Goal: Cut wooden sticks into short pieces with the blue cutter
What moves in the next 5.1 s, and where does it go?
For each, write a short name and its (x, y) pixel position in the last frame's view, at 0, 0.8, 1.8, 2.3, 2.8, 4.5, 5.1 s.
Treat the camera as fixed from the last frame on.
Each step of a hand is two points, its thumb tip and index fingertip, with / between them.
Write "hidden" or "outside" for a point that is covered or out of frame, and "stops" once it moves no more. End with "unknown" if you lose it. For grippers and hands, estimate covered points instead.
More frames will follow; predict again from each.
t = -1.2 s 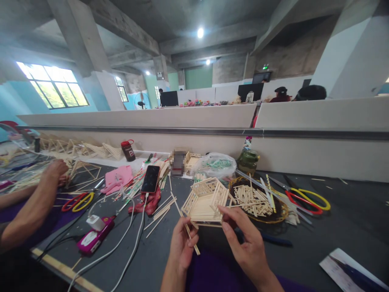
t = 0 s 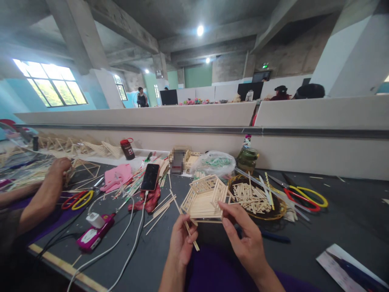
wooden stick model tray: (205, 200) (198, 192) (204, 195) (205, 195) (208, 198) hidden (124, 186)
thin wooden sticks: (185, 222) (178, 217) (183, 217) (183, 216) (184, 218) hidden (201, 200)
left hand: (192, 215)/(189, 217) (194, 211)/(192, 214) (203, 217)/(200, 209) (203, 217)/(202, 207) (202, 216)/(202, 207) unknown
right hand: (225, 222)/(220, 204) (226, 217)/(222, 207) (211, 208)/(211, 217) (211, 203)/(208, 207) (245, 187)/(248, 197) (207, 237)/(197, 233) (232, 212)/(227, 201)

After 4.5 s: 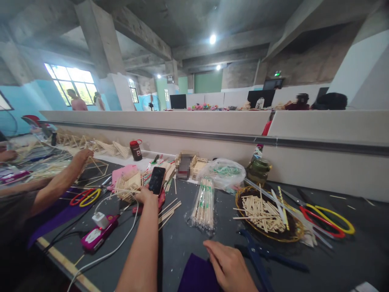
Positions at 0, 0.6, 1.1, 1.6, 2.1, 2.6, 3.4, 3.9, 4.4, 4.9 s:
thin wooden sticks: hidden (209, 212) (232, 216) (233, 225) (233, 224) (235, 226) (234, 223) (233, 221) (232, 222) (240, 232)
blue cutter: (258, 253) (258, 253) (258, 253) (258, 253) (258, 253) (258, 253) (258, 253) outside (294, 284) (273, 244)
right hand: (214, 253)/(203, 247) (243, 228)/(237, 215) (234, 222)/(229, 220) (232, 225)/(229, 226) (234, 227)/(231, 228) (235, 227)/(231, 228) (262, 291)/(266, 249) (278, 280)/(273, 249) (277, 267)/(271, 236) (244, 233)/(246, 220)

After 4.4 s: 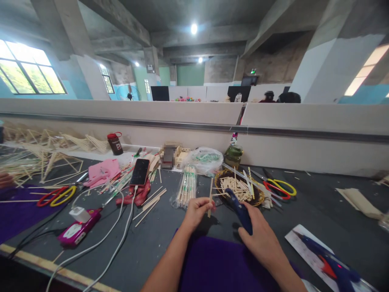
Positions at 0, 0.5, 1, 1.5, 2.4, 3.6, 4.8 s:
thin wooden sticks: (210, 197) (216, 204) (216, 204) (219, 208) (223, 210) (215, 208) (219, 204)
blue cutter: (240, 211) (228, 195) (230, 198) (241, 210) (233, 213) (226, 202) (227, 199)
left hand: (215, 205)/(216, 207) (219, 211)/(221, 216) (218, 209)/(220, 215) (222, 212)/(223, 217) (222, 219)/(220, 226) (219, 212)/(221, 219) (223, 206)/(223, 206)
right hand: (243, 224)/(240, 203) (219, 203)/(221, 193) (221, 203)/(223, 193) (248, 220)/(239, 201) (239, 221)/(228, 203) (219, 205)/(218, 201) (224, 205)/(223, 188)

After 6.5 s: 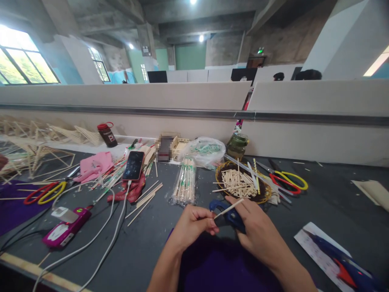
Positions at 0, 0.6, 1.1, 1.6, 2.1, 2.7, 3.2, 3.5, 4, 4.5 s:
thin wooden sticks: (224, 213) (228, 217) (218, 211) (222, 227) (217, 220) (213, 223) (202, 203) (202, 202) (214, 198) (219, 198)
blue cutter: (231, 215) (230, 221) (233, 219) (237, 201) (233, 191) (251, 199) (234, 209) (231, 214) (223, 211) (223, 212)
left hand: (221, 223)/(221, 230) (219, 226)/(218, 236) (215, 221)/(217, 226) (220, 239)/(225, 236) (221, 229)/(225, 228) (216, 233)/(220, 233) (207, 206)/(210, 208) (207, 205)/(209, 207) (208, 208)/(212, 216) (205, 207)/(215, 206)
right hand: (241, 224)/(225, 200) (241, 227)/(225, 202) (233, 223)/(222, 199) (235, 212)/(223, 196) (227, 207)/(243, 184) (244, 208)/(240, 196) (222, 222)/(224, 208) (232, 228)/(233, 213) (231, 228)/(231, 209) (230, 229)/(228, 210)

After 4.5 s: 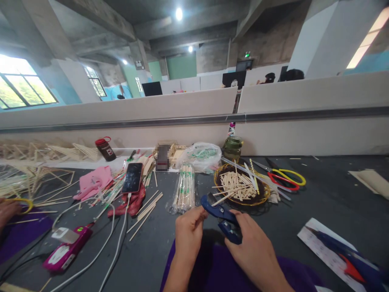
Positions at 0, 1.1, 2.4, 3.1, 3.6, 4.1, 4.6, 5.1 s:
thin wooden sticks: (218, 203) (214, 208) (210, 206) (208, 205) (209, 205) (209, 198) (209, 200) (221, 202)
blue cutter: (223, 217) (219, 227) (216, 220) (214, 218) (214, 219) (215, 211) (215, 213) (228, 218)
left hand: (204, 214)/(214, 212) (198, 223)/(209, 225) (202, 217)/(203, 227) (201, 216)/(202, 227) (201, 217)/(202, 228) (200, 210)/(202, 221) (204, 210)/(203, 222) (216, 211)/(217, 223)
right hand: (231, 234)/(229, 214) (223, 244)/(218, 241) (218, 232)/(221, 232) (218, 231)/(219, 231) (219, 232)/(219, 232) (217, 227)/(216, 231) (221, 229)/(217, 228) (245, 243)/(233, 219)

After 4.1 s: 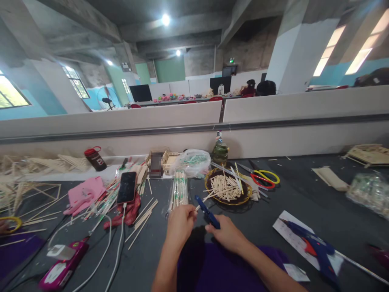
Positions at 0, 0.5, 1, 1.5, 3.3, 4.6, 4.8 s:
thin wooden sticks: (202, 203) (202, 204) (212, 206) (213, 208) (209, 221) (191, 218) (200, 221)
blue cutter: (208, 214) (208, 206) (216, 207) (218, 212) (217, 233) (213, 240) (213, 240)
left hand: (195, 214)/(197, 224) (198, 214)/(198, 225) (208, 214)/(210, 225) (208, 218)/(209, 230) (207, 231)/(208, 238) (192, 220)/(194, 224) (199, 224)/(202, 233)
right hand: (209, 228)/(209, 231) (213, 229)/(210, 229) (234, 239)/(223, 219) (235, 244)/(222, 225) (238, 255)/(224, 227) (224, 258)/(221, 227) (217, 226)/(206, 213)

